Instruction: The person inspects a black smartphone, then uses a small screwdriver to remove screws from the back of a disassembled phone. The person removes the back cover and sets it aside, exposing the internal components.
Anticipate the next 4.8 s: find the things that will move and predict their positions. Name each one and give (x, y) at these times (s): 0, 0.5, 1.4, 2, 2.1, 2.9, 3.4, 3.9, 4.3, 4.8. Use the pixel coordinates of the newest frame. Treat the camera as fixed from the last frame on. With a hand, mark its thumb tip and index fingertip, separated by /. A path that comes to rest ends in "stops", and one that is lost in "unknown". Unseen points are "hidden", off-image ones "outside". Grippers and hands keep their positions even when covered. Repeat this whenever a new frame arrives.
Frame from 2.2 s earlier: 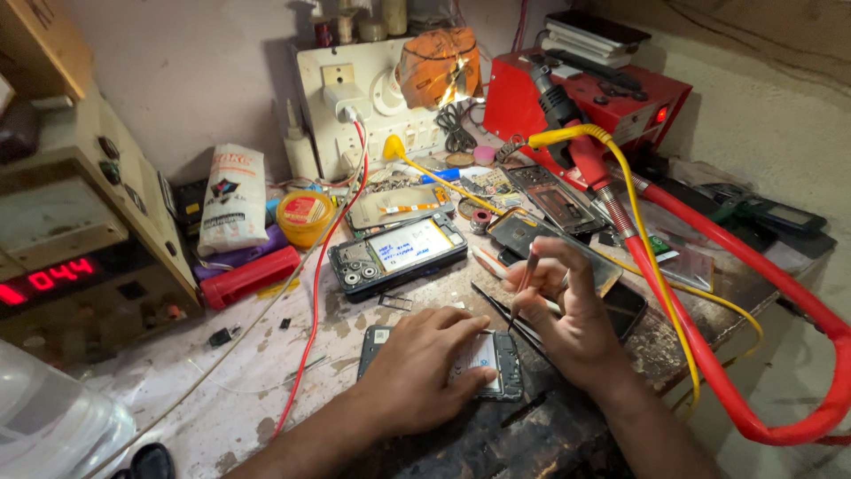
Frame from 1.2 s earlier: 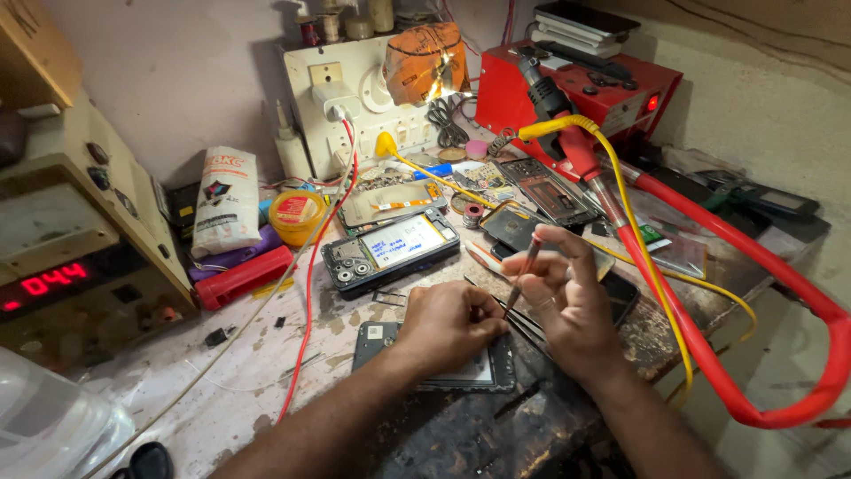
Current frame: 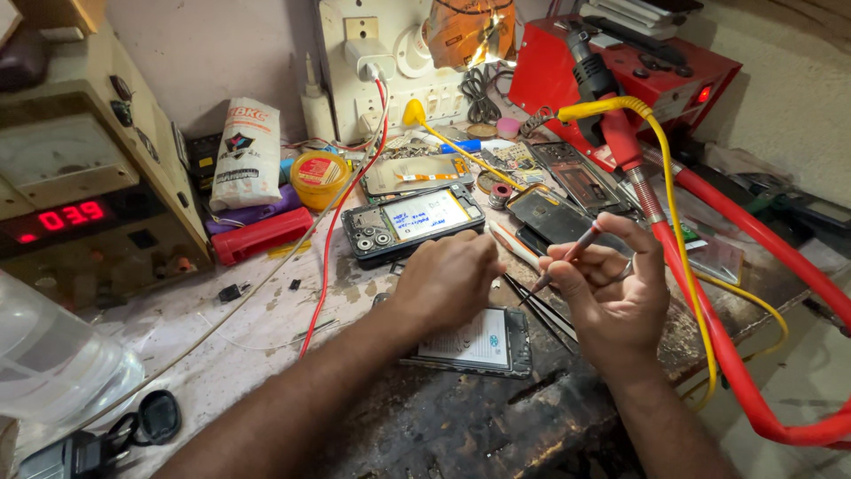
small precision screwdriver: (564, 261) (546, 264) (533, 264) (533, 268) (530, 268) (529, 267) (531, 271) (548, 270) (541, 276) (535, 287)
left hand: (503, 269)/(485, 269) (493, 283)/(487, 280) (502, 343)/(494, 303) (511, 334)/(496, 306) (512, 333)/(501, 306) (512, 334)/(503, 303) (513, 334)/(506, 302) (500, 343)/(509, 302) (490, 381)/(503, 303) (490, 379)/(500, 304)
right hand: (556, 267)/(603, 219) (539, 274)/(578, 227) (514, 275)/(555, 222) (520, 268)/(552, 220) (529, 268)/(551, 222) (527, 276)/(552, 226) (516, 297)/(558, 236) (536, 281)/(576, 228) (528, 295)/(564, 236) (510, 316)/(560, 253)

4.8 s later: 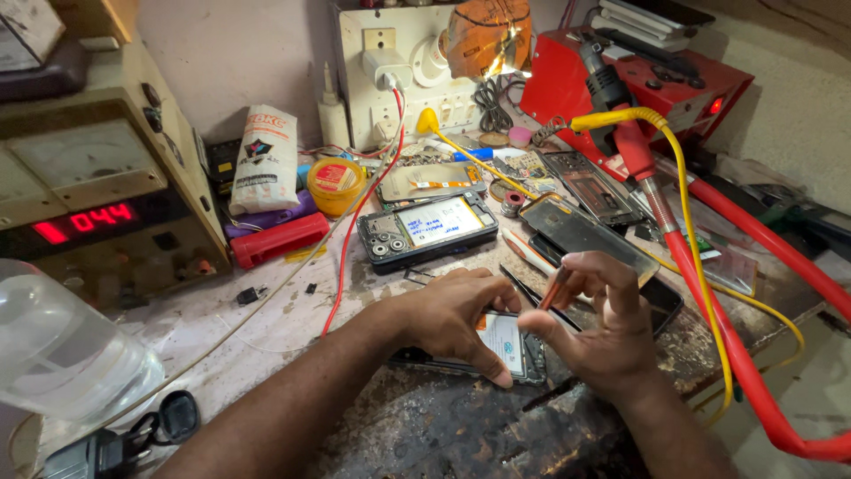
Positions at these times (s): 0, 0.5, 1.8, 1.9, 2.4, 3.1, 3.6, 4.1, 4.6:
small precision screwdriver: (549, 295) (535, 300) (579, 281) (578, 281) (594, 269) (586, 268) stops
left hand: (503, 387)/(513, 312) (501, 390)/(524, 333) (511, 342)/(521, 333) (505, 344)/(518, 339) (536, 354)/(519, 347) (533, 337)/(518, 328) (535, 327)/(517, 318) (469, 283)/(469, 267) (482, 275)/(474, 270)
right hand: (524, 324)/(575, 262) (545, 311)/(547, 263) (575, 293)/(619, 243) (576, 293)/(621, 243) (584, 279)/(634, 232) (578, 277)/(628, 229) stops

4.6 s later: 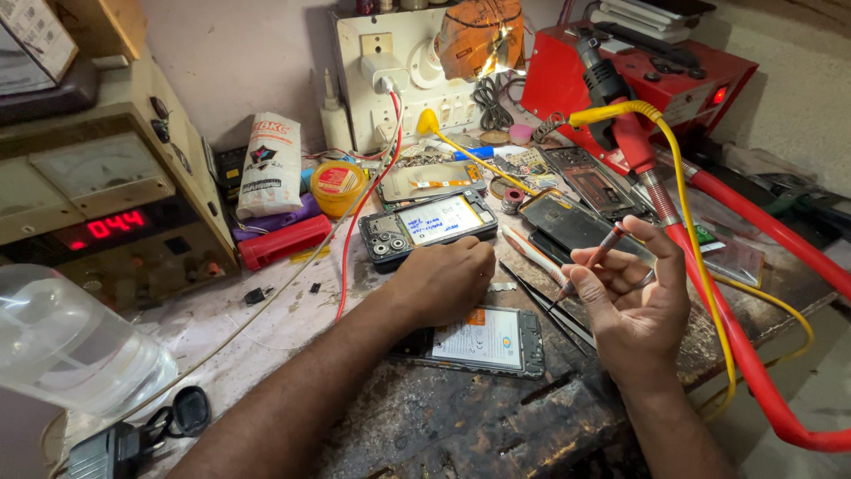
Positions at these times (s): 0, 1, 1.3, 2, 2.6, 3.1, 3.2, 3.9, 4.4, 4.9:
small precision screwdriver: (589, 263) (567, 273) (569, 274) (577, 268) (578, 267) (572, 273) (573, 272) (577, 274) (574, 290) (569, 272)
opened black smartphone with white battery: (467, 337) (467, 337) (467, 337) (467, 337) (467, 337) (467, 337) (467, 337) (467, 337) (459, 345) (455, 309)
left hand: (486, 273)/(479, 267) (500, 288)/(491, 282) (510, 310)/(515, 306) (527, 304)/(521, 295) (526, 316)/(513, 299) (506, 309)/(503, 310) (494, 310)/(495, 313) (521, 302)/(510, 304) (494, 398)/(508, 308) (498, 350)/(490, 283)
right hand: (578, 272)/(629, 222) (560, 280)/(606, 238) (560, 281)/(608, 240) (560, 278)/(608, 235) (561, 278)/(606, 235) (563, 277)/(607, 233) (565, 275)/(612, 231) (569, 276)/(622, 233) (558, 296)/(604, 244) (561, 280)/(608, 233)

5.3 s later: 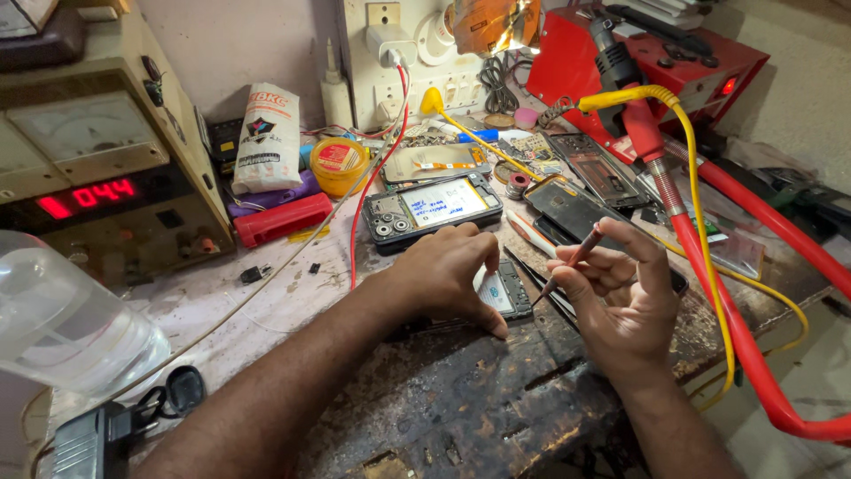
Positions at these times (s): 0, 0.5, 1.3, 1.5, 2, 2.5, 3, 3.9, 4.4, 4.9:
small precision screwdriver: (569, 265) (565, 268) (568, 266) (570, 267) (571, 272) (561, 277) (557, 277) (575, 281) (575, 290) (569, 284)
left hand: (500, 338)/(488, 269) (501, 339)/(489, 273) (505, 337)/(497, 278) (503, 335)/(497, 277) (517, 337)/(513, 289) (523, 325)/(500, 273) (532, 326)/(515, 275) (532, 346)/(512, 300) (543, 339)/(537, 327) (547, 335)/(540, 323)
right hand: (561, 273)/(604, 225) (556, 275)/(599, 225) (553, 277)/(600, 226) (555, 278)/(600, 227) (548, 277)/(594, 231) (548, 295)/(580, 238) (541, 291)/(578, 240) (577, 282)/(601, 241) (563, 293)/(612, 248) (555, 314)/(601, 246)

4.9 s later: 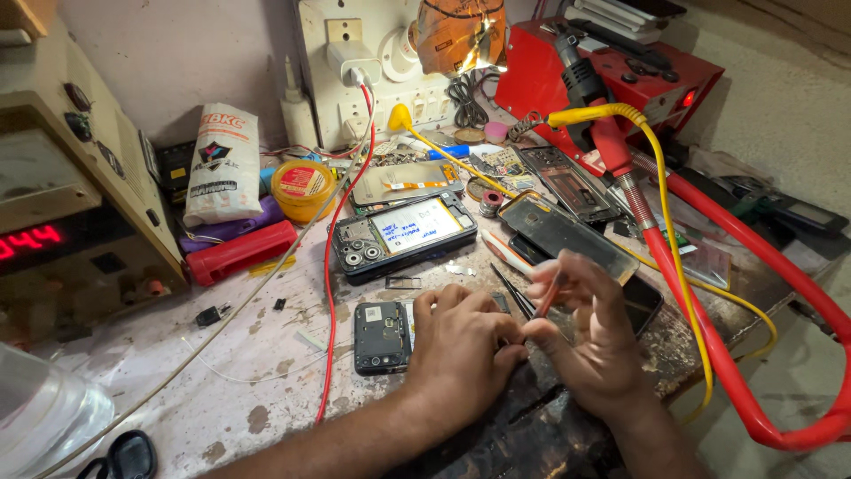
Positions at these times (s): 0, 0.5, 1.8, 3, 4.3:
small precision screwdriver: (544, 305) (571, 293) (560, 292) (553, 312) (545, 326)
opened black smartphone with white battery: (433, 335) (428, 328) (410, 318) (450, 359) (452, 358)
left hand: (525, 355)/(517, 343) (511, 342)/(504, 340) (441, 268)/(447, 261) (517, 429)/(491, 321) (515, 432)/(517, 355)
right hand: (532, 335)/(574, 266) (552, 298)/(602, 244) (544, 297)/(589, 241) (539, 324)/(576, 266) (547, 342)/(562, 291)

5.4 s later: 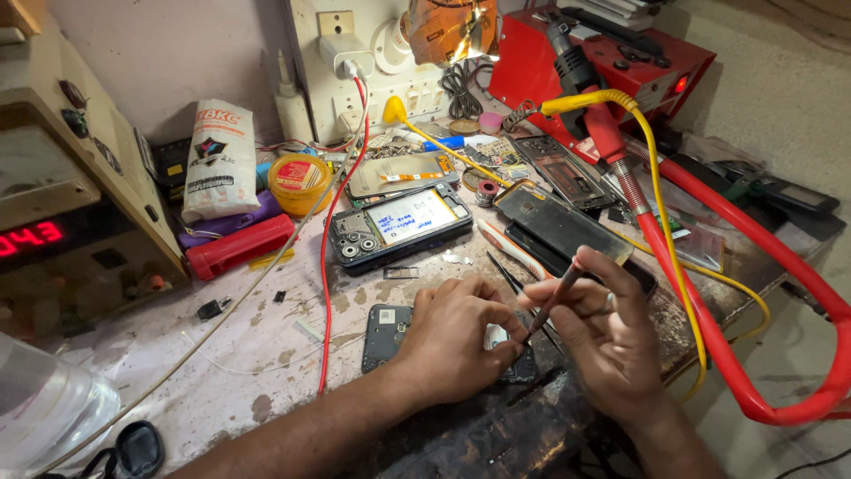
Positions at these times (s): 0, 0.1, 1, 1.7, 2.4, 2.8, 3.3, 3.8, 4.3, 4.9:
small precision screwdriver: (552, 303) (551, 307) (560, 297) (594, 281) (563, 269) (544, 273) (534, 275) (550, 268) (565, 262) (582, 302)
left hand: (519, 357)/(522, 343) (521, 358)/(522, 344) (516, 352)/(512, 342) (516, 317)/(501, 308) (496, 319)/(492, 303) (501, 328)/(499, 303) (502, 329)/(504, 304) (503, 329)/(504, 308) (497, 303)/(498, 306) (512, 307)/(504, 291)
right hand: (555, 312)/(581, 252) (534, 330)/(584, 260) (543, 307)/(589, 241) (587, 283)/(643, 227) (550, 277)/(612, 222) (532, 281)/(580, 233) (533, 289)/(561, 240) (533, 280)/(582, 229) (543, 278)/(608, 223) (558, 317)/(627, 262)

